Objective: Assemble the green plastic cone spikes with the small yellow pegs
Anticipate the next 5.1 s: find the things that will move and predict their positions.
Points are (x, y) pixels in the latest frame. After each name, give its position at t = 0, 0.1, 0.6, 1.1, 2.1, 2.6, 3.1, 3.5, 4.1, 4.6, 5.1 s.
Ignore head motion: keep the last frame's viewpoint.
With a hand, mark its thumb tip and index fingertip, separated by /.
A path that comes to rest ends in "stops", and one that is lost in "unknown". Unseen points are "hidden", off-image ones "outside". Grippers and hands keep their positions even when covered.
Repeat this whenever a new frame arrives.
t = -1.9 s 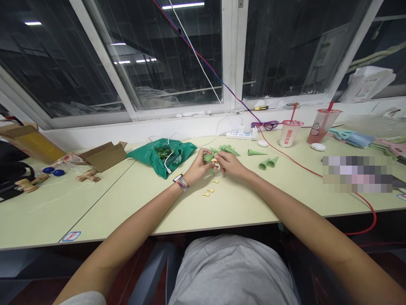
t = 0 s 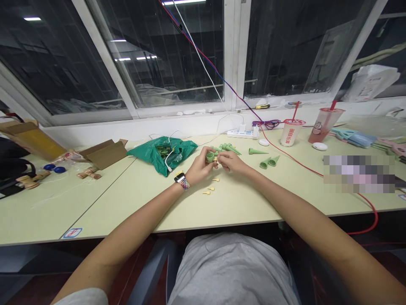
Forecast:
left hand: (217, 163)/(216, 153) (214, 164)/(217, 155) (217, 162)/(213, 155) (216, 161)/(213, 151) (220, 160)/(218, 161) (221, 160)/(218, 160) (221, 160)/(215, 160) (220, 158)/(216, 164) (220, 162)/(216, 163) (219, 160)/(216, 163) (220, 158)/(215, 159)
right hand: (217, 159)/(221, 163) (217, 157)/(223, 161) (217, 159)/(219, 163) (215, 153)/(222, 160) (217, 151)/(223, 162) (218, 154)/(221, 161) (217, 151)/(223, 159) (218, 152)/(220, 162) (216, 153)/(225, 160) (218, 155)/(221, 162) (215, 148)/(220, 158)

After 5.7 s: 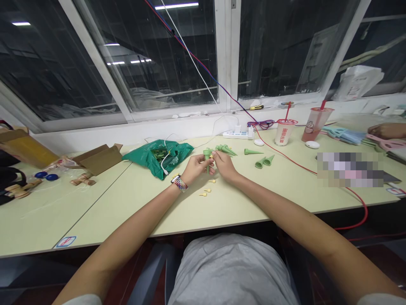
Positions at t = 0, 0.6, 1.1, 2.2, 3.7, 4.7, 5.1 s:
green plastic cone spike: (207, 158) (208, 157) (205, 150) (215, 155) (215, 155) (215, 155) hidden
green plastic cone spike: (252, 152) (252, 152) (252, 152) (254, 153) (180, 142) (191, 148) (205, 153)
small yellow valve fitting: (211, 158) (211, 155) (210, 149) hidden hidden hidden hidden
small yellow valve fitting: hidden hidden hidden hidden hidden (197, 172) (213, 154)
left hand: (218, 160)/(212, 165) (216, 158)/(213, 161) (207, 154)/(207, 154) (207, 158)/(207, 156) (176, 138)/(172, 140) (191, 140)/(190, 140) (204, 145)/(203, 144)
right hand: (211, 151)/(214, 162) (213, 149)/(215, 159) (210, 151)/(214, 156) (233, 152)/(233, 150) (193, 172)/(189, 173) (201, 172)/(200, 173) (213, 157)/(215, 155)

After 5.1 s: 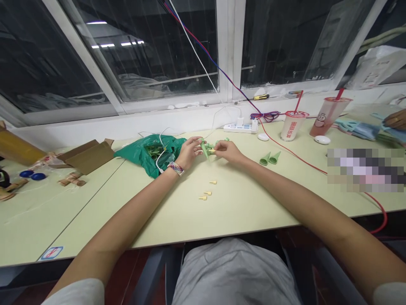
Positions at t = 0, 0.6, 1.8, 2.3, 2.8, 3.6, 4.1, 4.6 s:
green plastic cone spike: (205, 150) (204, 155) (208, 157) (210, 153) (210, 158) stops
left hand: (204, 141)/(202, 140) (208, 150)/(209, 150) (213, 154)/(213, 154) (211, 155)/(212, 152) (211, 157)/(213, 153) (210, 156)/(210, 149) (212, 157)/(212, 152) (211, 157)/(212, 152)

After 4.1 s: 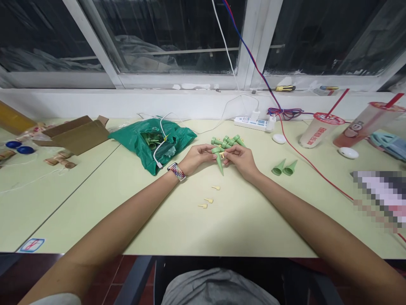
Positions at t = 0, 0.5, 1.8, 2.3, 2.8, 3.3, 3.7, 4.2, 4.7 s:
right hand: (222, 153)/(226, 154) (220, 153)/(225, 153) (220, 152)/(218, 151) (220, 153)/(218, 153) (219, 156)/(220, 149) (218, 157)/(221, 154) stops

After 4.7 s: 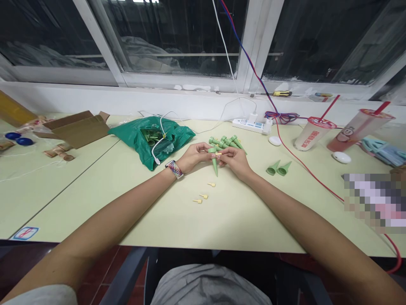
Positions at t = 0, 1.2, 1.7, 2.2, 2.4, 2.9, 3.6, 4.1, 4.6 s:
small yellow peg: (212, 185) (224, 156) (223, 156) (221, 157) (222, 156) (220, 156) stops
right hand: (215, 156)/(219, 155) (221, 155)/(227, 155) (220, 156)/(225, 157) (220, 159)/(223, 157) (220, 158)/(222, 157) (224, 159)/(221, 160) stops

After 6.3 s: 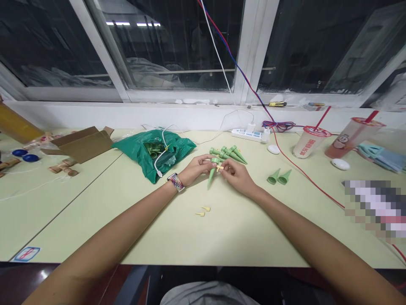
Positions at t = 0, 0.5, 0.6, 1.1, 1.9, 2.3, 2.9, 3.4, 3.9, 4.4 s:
left hand: (217, 165)/(219, 160) (220, 167)/(220, 164) (222, 168)/(221, 171) (225, 171)/(222, 170) (225, 170)/(225, 173) (224, 170)/(220, 174) (224, 171)/(222, 175) (222, 168)/(219, 172) (223, 171)/(222, 174) (221, 171)/(214, 173)
right hand: (220, 169)/(222, 171) (227, 162)/(228, 172) (228, 162)/(228, 171) (226, 161)/(229, 174) (226, 168)/(228, 175) (224, 162)/(230, 175) (222, 169)/(229, 176) (222, 166)/(227, 173) (222, 170)/(227, 174) (222, 164)/(229, 172)

